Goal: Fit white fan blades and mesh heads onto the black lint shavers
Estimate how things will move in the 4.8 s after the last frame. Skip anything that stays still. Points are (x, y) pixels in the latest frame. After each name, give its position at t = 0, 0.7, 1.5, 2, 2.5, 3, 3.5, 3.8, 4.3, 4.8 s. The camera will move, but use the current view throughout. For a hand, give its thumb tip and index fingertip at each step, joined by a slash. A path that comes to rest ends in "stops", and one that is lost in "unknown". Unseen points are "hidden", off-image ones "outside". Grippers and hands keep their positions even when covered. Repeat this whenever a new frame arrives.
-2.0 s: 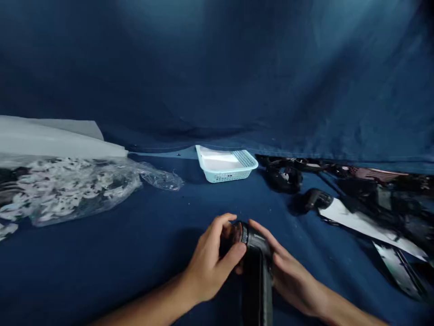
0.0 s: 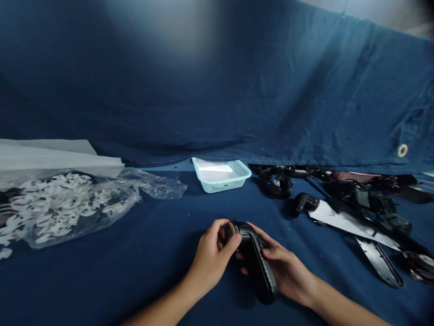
black lint shaver: (255, 257) (253, 259) (254, 253) (257, 257) (256, 259) (258, 267) (254, 264) stops
round metal mesh head: (229, 233) (229, 235) (231, 232) (233, 234) (234, 235) (235, 243) (230, 243) (230, 243) (229, 237) (224, 236)
left hand: (238, 235)/(233, 228) (237, 234)/(233, 230) (234, 237)/(232, 221) (236, 238)/(234, 223) (240, 243)/(235, 226) (243, 254)/(235, 228) (241, 251)/(233, 232) (241, 250)/(233, 232) (236, 241)/(231, 229) (228, 236)/(227, 230)
right hand: (264, 253)/(249, 227) (267, 248)/(248, 229) (268, 252)/(254, 223) (262, 256)/(256, 229) (264, 259)/(259, 234) (266, 266)/(259, 238) (262, 263)/(255, 243) (262, 262)/(255, 245) (264, 263)/(255, 237) outside/(248, 240)

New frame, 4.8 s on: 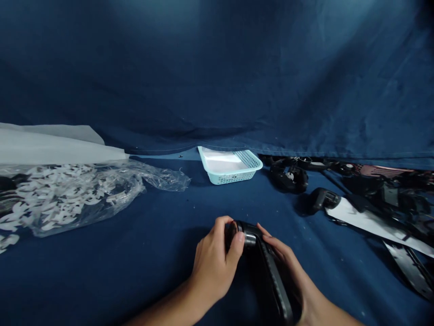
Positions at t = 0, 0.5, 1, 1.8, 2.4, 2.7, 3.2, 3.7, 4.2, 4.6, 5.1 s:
black lint shaver: (267, 265) (268, 267) (266, 272) (277, 289) (284, 299) (291, 304) (289, 303) (291, 307) (288, 298) (276, 278) (271, 265)
round metal mesh head: (233, 233) (234, 235) (246, 239) (248, 265) (255, 280) (261, 291) (261, 290) (261, 292) (260, 288) (245, 255) (245, 248)
left hand: (237, 233)/(235, 226) (241, 238)/(238, 226) (252, 249)/(239, 224) (281, 316)/(266, 254) outside/(277, 271) outside/(290, 287) outside/(286, 278) outside/(288, 281) outside/(287, 275) (254, 284)/(251, 230) (248, 266)/(253, 220)
right hand: outside/(260, 239) outside/(267, 247) (280, 267)/(258, 235) (261, 256)/(262, 294) (267, 265)/(244, 268) (275, 233)/(266, 258) (266, 281)/(246, 274) (262, 284)/(243, 275) (258, 280)/(241, 272) (275, 250)/(251, 276) (286, 286)/(264, 229)

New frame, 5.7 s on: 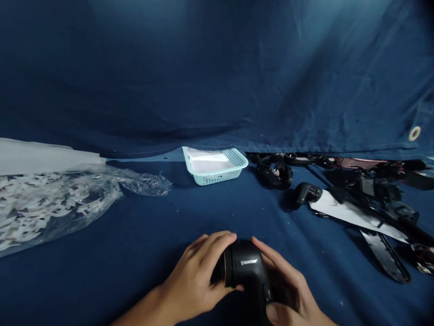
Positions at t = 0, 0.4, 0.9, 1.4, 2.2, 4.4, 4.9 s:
black lint shaver: (254, 276) (253, 274) (250, 261) (251, 268) (253, 272) (250, 297) (250, 302)
round metal mesh head: (227, 266) (225, 260) (224, 250) (224, 253) (226, 255) (225, 286) (223, 294)
left hand: (242, 285)/(236, 238) (241, 282)/(235, 235) (240, 277)/(236, 231) (238, 275)/(234, 226) (244, 283)/(237, 229) (247, 317)/(241, 265) (251, 323)/(242, 271)
right hand: (270, 309)/(254, 241) (266, 300)/(251, 239) (261, 277)/(244, 229) (259, 271)/(246, 230) (258, 262)/(245, 230) unknown

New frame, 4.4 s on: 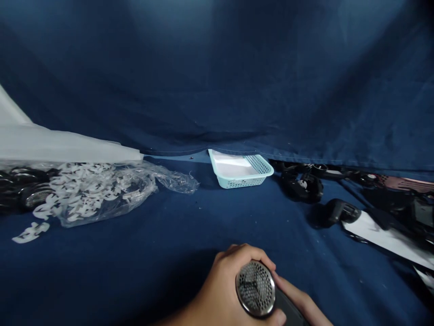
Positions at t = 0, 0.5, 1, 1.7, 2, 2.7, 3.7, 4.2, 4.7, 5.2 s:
black lint shaver: (283, 305) (283, 310) (303, 282) (278, 233) (298, 212) (306, 230) (298, 240) (302, 251) (288, 251) (294, 245)
round metal mesh head: (256, 288) (255, 295) (270, 276) (240, 223) (267, 198) (274, 211) (267, 228) (273, 248) (261, 238) (268, 236)
left hand: (279, 324)/(272, 271) outside/(275, 277) outside/(296, 247) (239, 184)/(255, 194) (284, 221)/(271, 172) (294, 220)/(283, 194) (300, 259)/(272, 189) (302, 299)/(279, 248) (286, 243)/(255, 250) (306, 274)/(291, 225)

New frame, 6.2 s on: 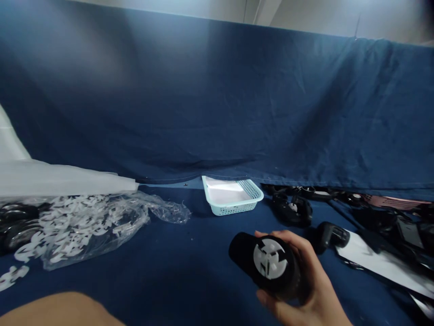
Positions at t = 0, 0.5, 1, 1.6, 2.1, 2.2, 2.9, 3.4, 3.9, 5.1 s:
black lint shaver: (268, 263) (268, 260) (275, 269) (275, 274) (273, 279) (275, 280) (286, 279) (277, 272) (301, 289) (288, 272)
round metal mesh head: hidden hidden (227, 270) (246, 260) (246, 261) (247, 257) (252, 255) (249, 257) (258, 264) (258, 252)
right hand: (266, 288)/(274, 239) (266, 290)/(274, 236) (291, 293)/(271, 226) (272, 301)/(277, 251) (277, 307)/(274, 249) (280, 307)/(269, 237) (292, 263)/(262, 233) (283, 300)/(274, 253) (291, 248)/(257, 242) (295, 281)/(280, 234)

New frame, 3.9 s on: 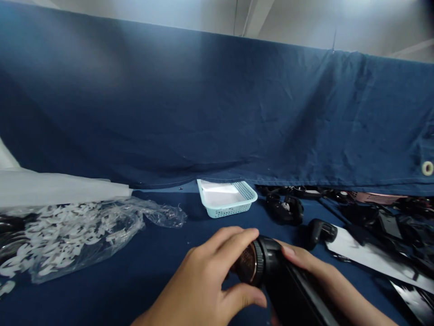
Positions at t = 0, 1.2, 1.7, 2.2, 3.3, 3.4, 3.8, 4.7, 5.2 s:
black lint shaver: (288, 281) (277, 266) (277, 268) (276, 269) (277, 288) (277, 288) (280, 311) (258, 273) (258, 272)
round metal mesh head: (250, 261) (249, 250) (248, 257) (246, 253) (257, 253) (259, 256) (257, 285) (233, 250) (234, 254)
left hand: (265, 296)/(263, 233) (263, 282)/(245, 216) (264, 303)/(236, 214) (261, 266)/(249, 232) (278, 279)/(251, 228) (284, 292)/(251, 232) outside/(265, 262) (247, 254)/(239, 239) (248, 270)/(241, 241)
right hand: (279, 244)/(250, 241) (282, 273)/(270, 232) (282, 280)/(271, 234) (281, 283)/(269, 237) (280, 256)/(245, 260) (273, 253)/(246, 277) (263, 262)/(240, 262) (255, 246)/(242, 245) (258, 259)/(251, 239)

